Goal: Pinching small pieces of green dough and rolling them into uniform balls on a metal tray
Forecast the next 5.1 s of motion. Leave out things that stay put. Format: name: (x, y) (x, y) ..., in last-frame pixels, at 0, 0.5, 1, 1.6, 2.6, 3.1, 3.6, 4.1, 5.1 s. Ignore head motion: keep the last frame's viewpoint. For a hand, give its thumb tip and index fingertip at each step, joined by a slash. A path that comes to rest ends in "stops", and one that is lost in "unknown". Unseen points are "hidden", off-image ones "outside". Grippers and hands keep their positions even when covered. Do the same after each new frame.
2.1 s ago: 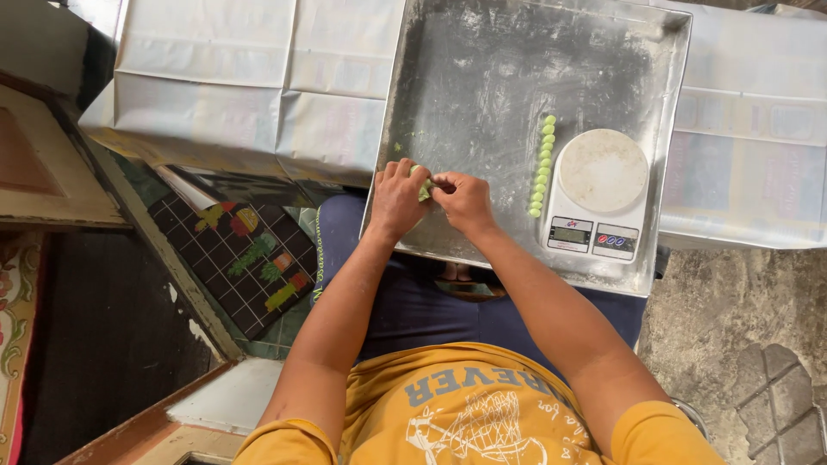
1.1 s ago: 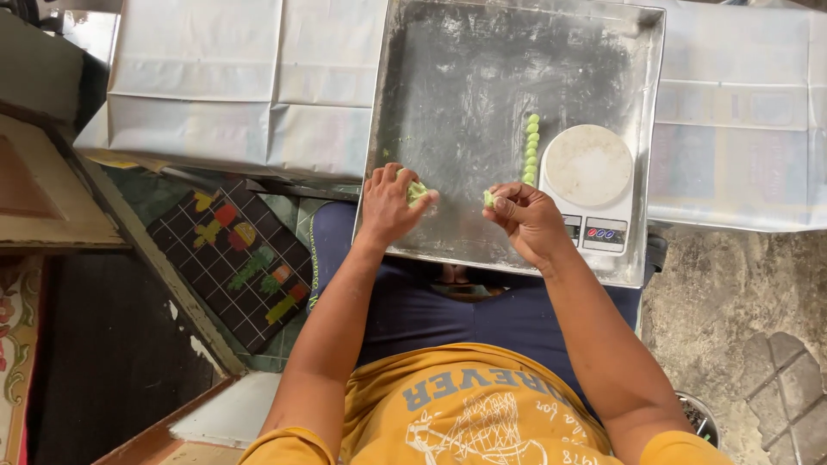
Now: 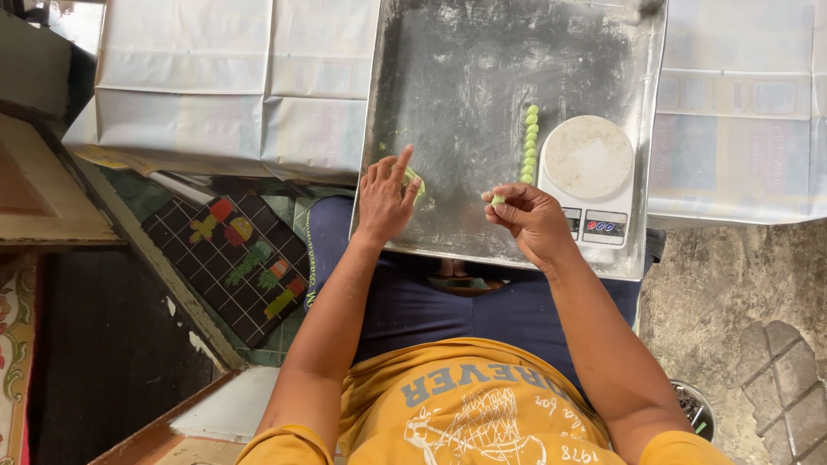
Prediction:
small green dough piece: (498, 200) (486, 207) (478, 210) (464, 219) (588, 178) (590, 178) (589, 176) (513, 222) (492, 233)
left hand: (418, 181)/(411, 153) (415, 176)/(412, 156) (472, 214)/(472, 207) (460, 219)/(462, 218) (393, 189)/(391, 188) (391, 193)/(389, 191) (386, 196)/(391, 185) (500, 224)/(506, 211) (480, 232)/(484, 233)
right hand: (497, 206)/(498, 192) (490, 205)/(490, 195) (480, 212)/(485, 204) (467, 217)/(468, 212) (589, 179)/(595, 174) (610, 172)/(606, 167) (588, 179)/(594, 171) (519, 219)/(519, 214) (492, 236)/(495, 229)

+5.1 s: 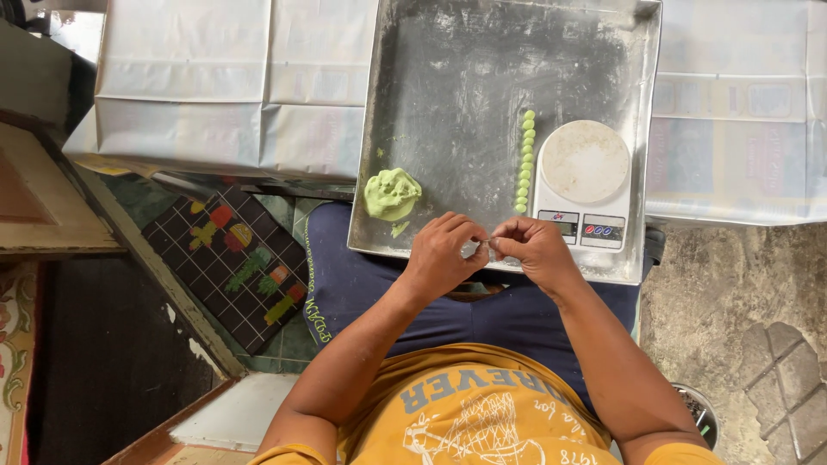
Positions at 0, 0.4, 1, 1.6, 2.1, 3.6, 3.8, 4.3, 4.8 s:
small green dough piece: (491, 240) (523, 223) (528, 224) (504, 235) (459, 223) hidden hidden hidden hidden
left hand: (479, 240)/(482, 240) (386, 198)/(387, 199) (386, 199)/(386, 195) (427, 197)/(429, 193) (433, 172)/(474, 165) (431, 192)/(511, 180) (422, 190)/(498, 175) (428, 191)/(509, 182) (430, 199)/(510, 184)
right hand: (491, 243)/(494, 236) (530, 223)/(527, 216) (528, 227)/(532, 217) (504, 232)/(511, 224) (463, 245)/(460, 220) (421, 338)/(411, 219) (433, 325)/(430, 224) (444, 322)/(445, 221) (449, 314)/(452, 217)

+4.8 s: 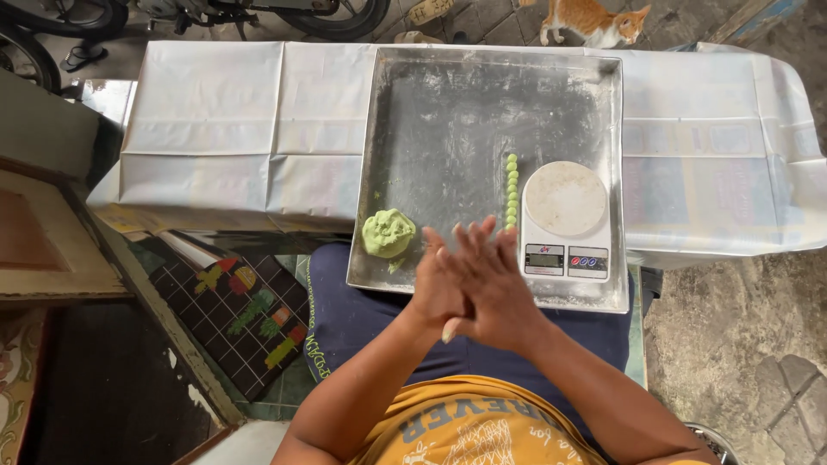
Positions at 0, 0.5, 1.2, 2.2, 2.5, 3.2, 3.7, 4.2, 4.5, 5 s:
left hand: (419, 235)/(491, 220) (420, 228)/(493, 215) (430, 329)/(440, 231) (410, 320)/(430, 228) (402, 242)/(470, 216) (432, 305)/(466, 241) (420, 302)/(448, 223) (424, 304)/(453, 219) (409, 232)/(481, 217) (403, 225)/(473, 207)
right hand: (438, 342)/(437, 251) (433, 347)/(430, 258) (434, 348)/(433, 251) (430, 351)/(425, 250) (436, 341)/(434, 253) (427, 351)/(426, 254) (428, 350)/(428, 248) (419, 350)/(422, 251) (430, 337)/(437, 249) (418, 344)/(417, 254)

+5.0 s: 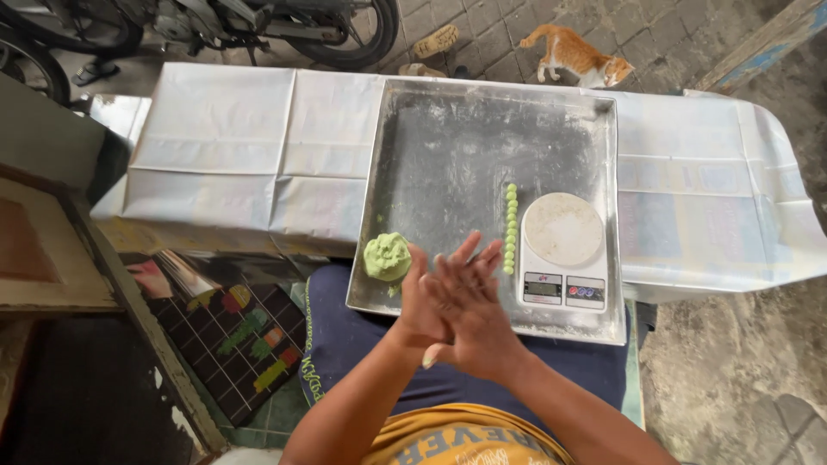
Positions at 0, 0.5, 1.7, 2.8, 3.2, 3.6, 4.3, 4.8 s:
left hand: (409, 249)/(477, 234) (421, 254)/(486, 243) (443, 279)/(497, 255) (449, 331)/(462, 249) (423, 251)/(495, 243) (403, 287)/(460, 232) (421, 249)/(498, 239) (428, 250)/(500, 240)
right hand: (420, 368)/(422, 278) (421, 367)/(423, 282) (448, 344)/(462, 257) (432, 375)/(433, 277) (438, 373)/(436, 283) (422, 400)/(412, 299) (434, 374)/(435, 276) (426, 387)/(422, 288)

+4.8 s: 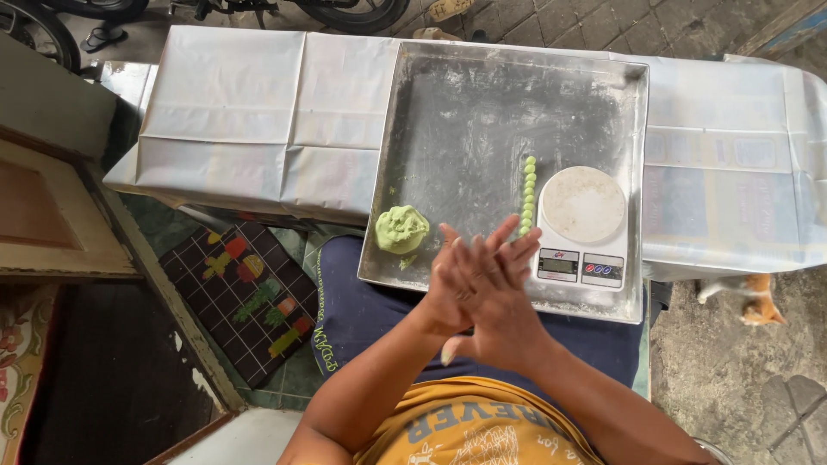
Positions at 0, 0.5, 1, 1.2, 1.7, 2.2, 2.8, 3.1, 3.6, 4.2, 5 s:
left hand: (442, 226)/(519, 217) (412, 262)/(474, 215) (413, 264)/(475, 214) (446, 236)/(518, 229) (422, 254)/(494, 215) (425, 225)/(500, 212) (431, 235)/(504, 212) (407, 320)/(424, 222) (451, 307)/(479, 234) (415, 364)/(421, 251) (439, 239)/(512, 219)
right hand: (438, 364)/(436, 265) (432, 369)/(434, 268) (431, 382)/(429, 273) (450, 350)/(459, 250) (446, 352)/(452, 251) (437, 351)/(441, 252) (442, 340)/(446, 238) (426, 360)/(420, 250) (433, 359)/(433, 246) (434, 350)/(439, 243) (445, 343)/(450, 246)

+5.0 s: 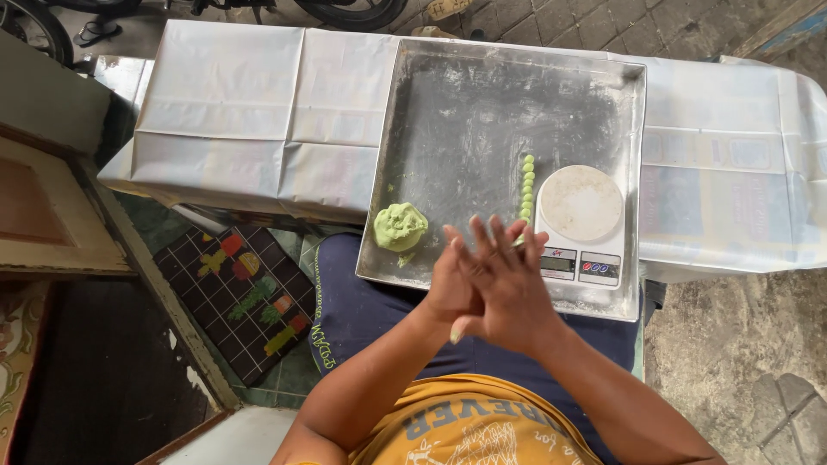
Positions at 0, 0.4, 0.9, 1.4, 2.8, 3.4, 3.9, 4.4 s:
left hand: (438, 238)/(511, 218) (414, 293)/(463, 214) (418, 259)/(484, 207) (420, 263)/(476, 184) (438, 200)/(503, 190) (441, 195)/(503, 187) (430, 197)/(509, 186) (427, 197)/(508, 185)
right hand: (445, 342)/(450, 244) (434, 371)/(428, 269) (429, 371)/(425, 262) (433, 366)/(431, 249) (490, 297)/(490, 224) (482, 298)/(480, 232) (468, 309)/(465, 245) (466, 318)/(467, 251)

